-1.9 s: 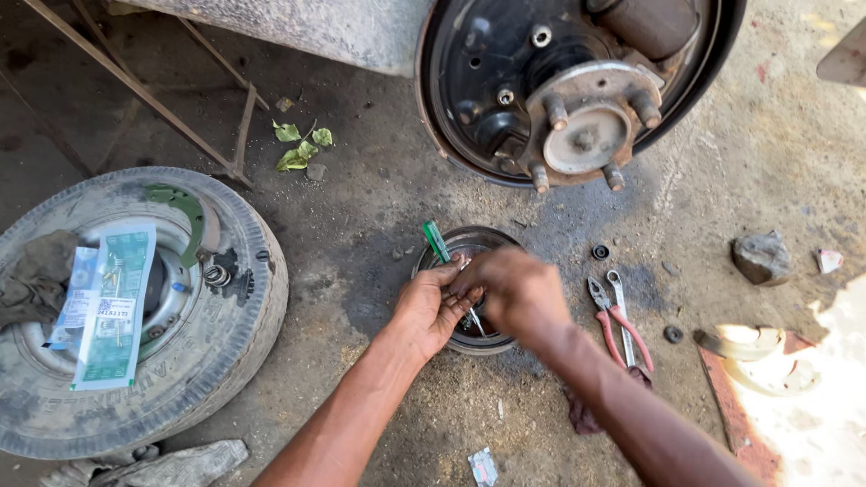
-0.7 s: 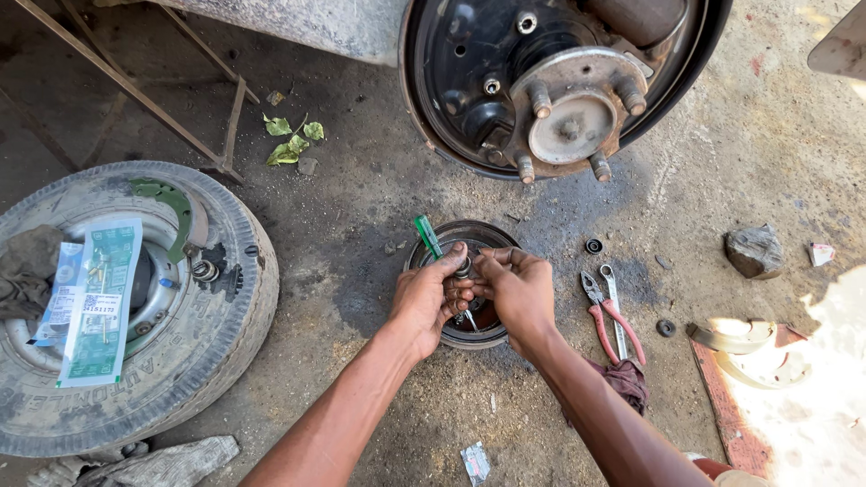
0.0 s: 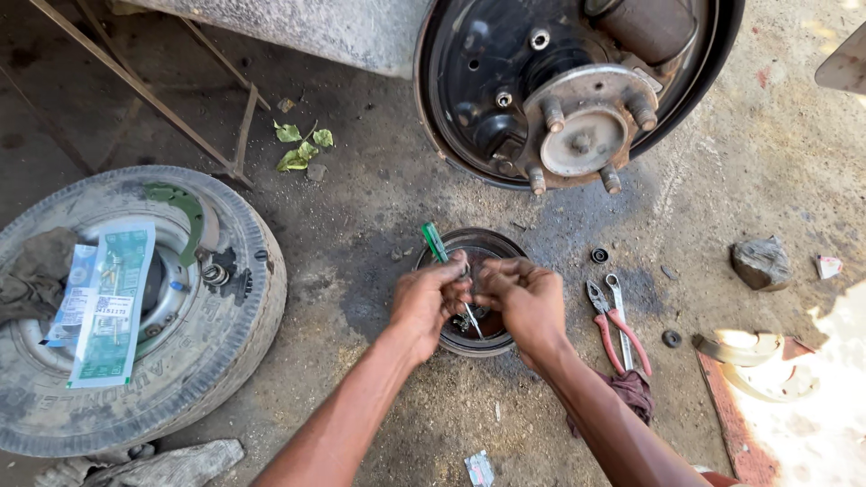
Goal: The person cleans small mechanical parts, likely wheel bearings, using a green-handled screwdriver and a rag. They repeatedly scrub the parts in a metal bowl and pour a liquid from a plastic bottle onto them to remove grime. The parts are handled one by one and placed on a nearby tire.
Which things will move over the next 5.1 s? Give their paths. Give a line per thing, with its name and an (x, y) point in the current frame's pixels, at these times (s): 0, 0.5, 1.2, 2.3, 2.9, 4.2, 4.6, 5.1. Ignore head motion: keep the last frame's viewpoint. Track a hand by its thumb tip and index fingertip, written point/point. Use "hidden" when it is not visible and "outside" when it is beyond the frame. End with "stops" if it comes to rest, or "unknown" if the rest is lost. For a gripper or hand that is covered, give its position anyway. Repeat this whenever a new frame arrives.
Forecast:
small cylindrical metal part: (464, 272) (468, 274) (473, 273) (465, 289) (462, 287) (428, 280) (460, 281) (462, 282)
green-handled screwdriver: (442, 256) (442, 256) (442, 256) (442, 256) (442, 256) (463, 261) (558, 255) (570, 259)
left hand: (463, 258)/(466, 274) (479, 283)/(479, 262) (476, 293)/(479, 274) (462, 306)/(472, 277) (456, 303)/(457, 280) (415, 281)/(432, 268) (445, 285)/(461, 274) (451, 283)/(467, 275)
right hand: (487, 276)/(484, 269) (492, 266)/(489, 262) (489, 268)/(486, 259) (488, 278)/(479, 271) (477, 274)/(469, 270) (476, 307)/(473, 311) (500, 265)/(502, 261) (507, 265)/(513, 262)

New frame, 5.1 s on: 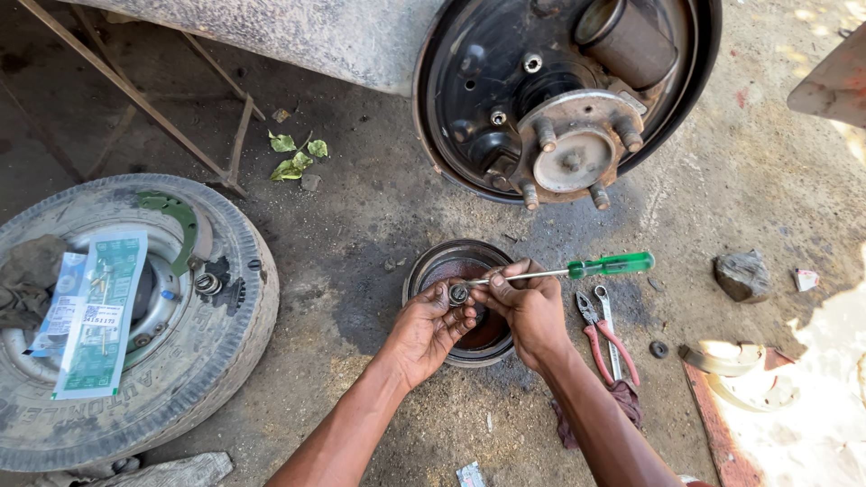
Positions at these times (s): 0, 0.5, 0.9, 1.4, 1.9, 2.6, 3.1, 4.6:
small cylindrical metal part: (457, 294) (464, 302) (467, 317) (464, 304) (466, 318) (467, 326) (456, 330) (433, 321)
green-handled screwdriver: (562, 272) (557, 263) (535, 250) (545, 257) (530, 248) (505, 243) (486, 257) (498, 345)
left hand: (447, 295)/(463, 287) (452, 310)/(469, 293) (462, 290)/(479, 318) (455, 291)/(477, 307) (459, 291)/(475, 320) (462, 307)/(470, 334) (444, 323)/(458, 337) (449, 321)/(439, 333)
right hand: (501, 277)/(507, 275) (495, 283)/(504, 277) (485, 296)/(489, 289) (493, 283)/(497, 277) (487, 288)/(491, 281) (479, 298)/(480, 287) (473, 311)/(468, 309) (462, 328)/(461, 331)

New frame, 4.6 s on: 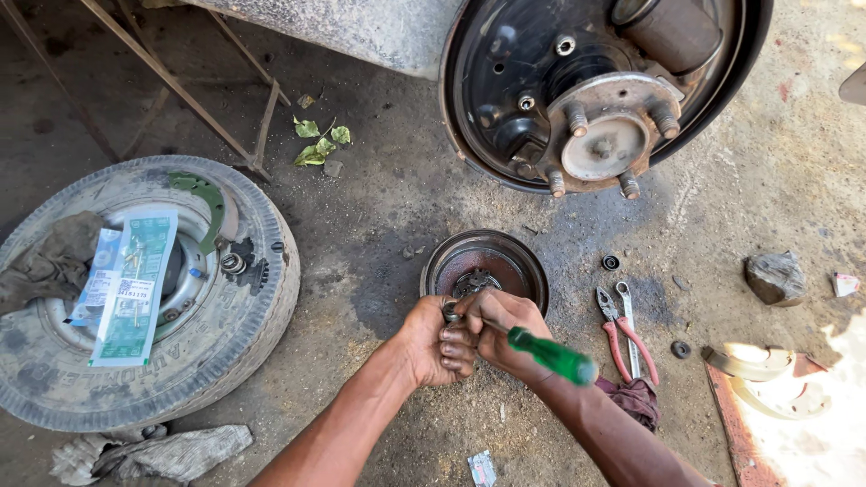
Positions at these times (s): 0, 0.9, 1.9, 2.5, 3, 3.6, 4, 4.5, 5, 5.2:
small cylindrical metal part: (451, 311) (449, 303) (471, 289) (478, 286) (470, 288) (473, 307) (476, 297) (472, 295) (481, 311) (478, 313)
green-handled screwdriver: (517, 337) (575, 275) (584, 278) (589, 286) (573, 271) (565, 256) (583, 273) (571, 267) (567, 248) (558, 247)
left hand: (466, 312)/(456, 324) (462, 275)/(478, 293) (467, 268)/(479, 282) (476, 271)/(491, 281) (471, 269)/(482, 277) (473, 293)/(482, 309) (474, 279)/(488, 301) (469, 278)/(482, 300) (486, 288)/(489, 315) (479, 297)/(486, 320)
right hand: (480, 319)/(479, 322) (523, 286)/(528, 275) (512, 274)/(528, 281) (509, 279)/(522, 281) (494, 274)/(511, 278) (489, 290)/(502, 290) (499, 285)/(510, 286) (491, 281)/(504, 281) (502, 287)/(512, 284) (502, 296)/(504, 293)

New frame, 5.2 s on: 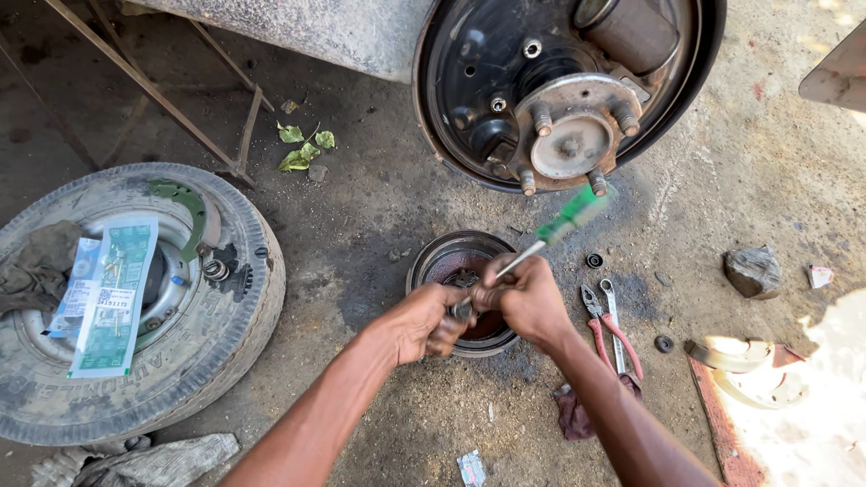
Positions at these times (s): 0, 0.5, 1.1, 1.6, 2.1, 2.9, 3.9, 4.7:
small cylindrical metal part: (461, 311) (455, 306) (451, 301) (449, 295) (453, 296) (457, 296) (454, 314) (457, 306)
left hand: (461, 295)/(469, 318) (455, 292)/(462, 311) (447, 284)/(458, 306) (442, 280)/(456, 297) (447, 281)/(462, 291) (453, 280)/(467, 303) (460, 302)/(461, 319) (463, 292)/(459, 305)
right hand: (484, 293)/(486, 290) (474, 288)/(484, 283) (466, 282)/(477, 277) (469, 277)/(478, 276) (473, 276)/(484, 274) (482, 275)/(490, 273) (464, 298)/(471, 297) (468, 289)/(476, 284)

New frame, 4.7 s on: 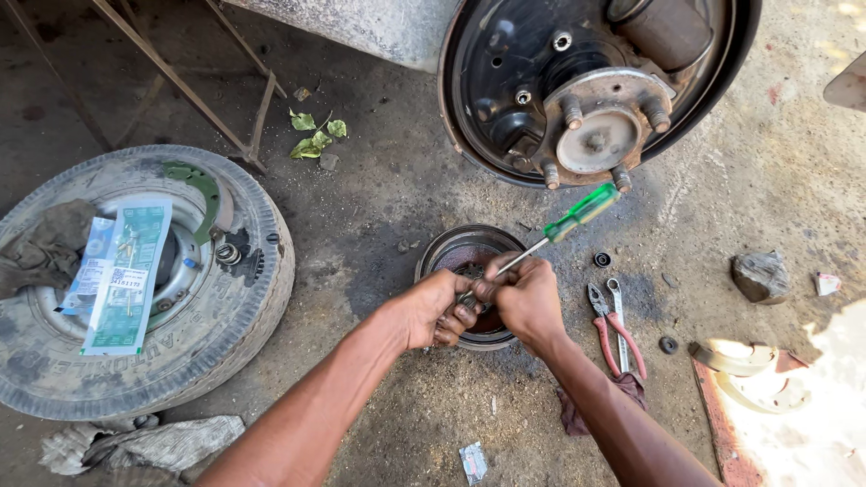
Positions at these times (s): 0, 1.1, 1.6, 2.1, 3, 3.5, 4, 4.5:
small cylindrical metal part: (468, 303) (473, 291) (467, 284) (461, 272) (520, 278) hidden hidden hidden
green-handled screwdriver: (543, 242) (565, 253) (566, 256) (546, 246) (496, 242) stops
left hand: (475, 290)/(471, 303) (477, 271)/(483, 288) (468, 265)/(474, 282) (466, 252)/(468, 268) (521, 259)/(521, 278) (733, 367)/(709, 375) outside (786, 412)/(779, 426)
right hand: (480, 287)/(488, 282) (490, 276)/(502, 272) (489, 270)/(499, 268) (485, 257)/(493, 254) (576, 299)/(582, 275) (816, 482)/outside outside outside

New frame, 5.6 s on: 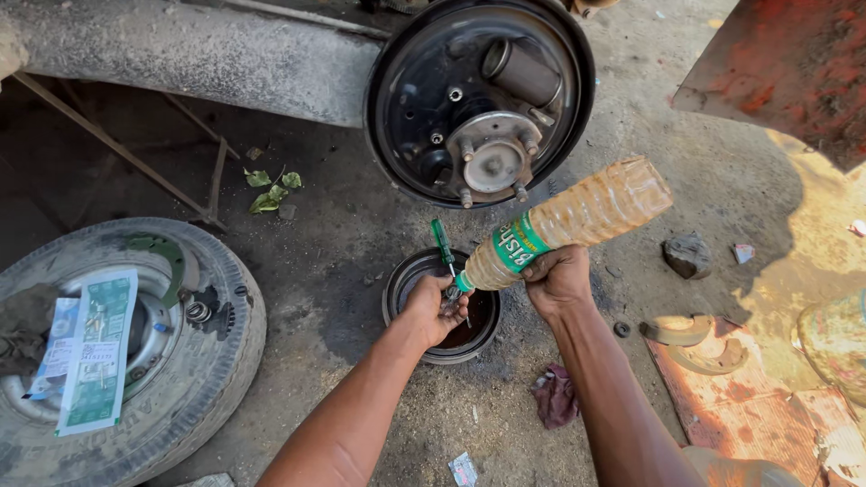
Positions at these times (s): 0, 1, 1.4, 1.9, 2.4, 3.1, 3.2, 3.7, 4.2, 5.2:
small cylindrical metal part: (451, 296) (442, 289) (438, 288) (433, 290) (434, 292) (434, 291) (435, 289) (435, 288) (433, 288) hidden
plastic bottle with green cap and label: (568, 223) (537, 216) (539, 216) (531, 219) (537, 217) (536, 214) (543, 212) (540, 211) (541, 208) (543, 245)
left hand: (447, 279)/(462, 284) (433, 283)/(449, 277) (429, 282)/(444, 276) (422, 272)/(424, 276) (428, 276)/(435, 276) (424, 280)/(441, 275) (428, 277)/(440, 276) (423, 268)/(434, 274) (416, 281)/(438, 280) (445, 265)/(454, 271)
right hand: (531, 256)/(535, 230) (504, 249)/(509, 220) (509, 244)/(515, 218) (500, 250)/(511, 217) (508, 251)/(512, 227) (507, 251)/(512, 225) (511, 246)/(516, 225) (507, 244)/(515, 220) (509, 239)/(516, 216) (529, 242)/(531, 236)

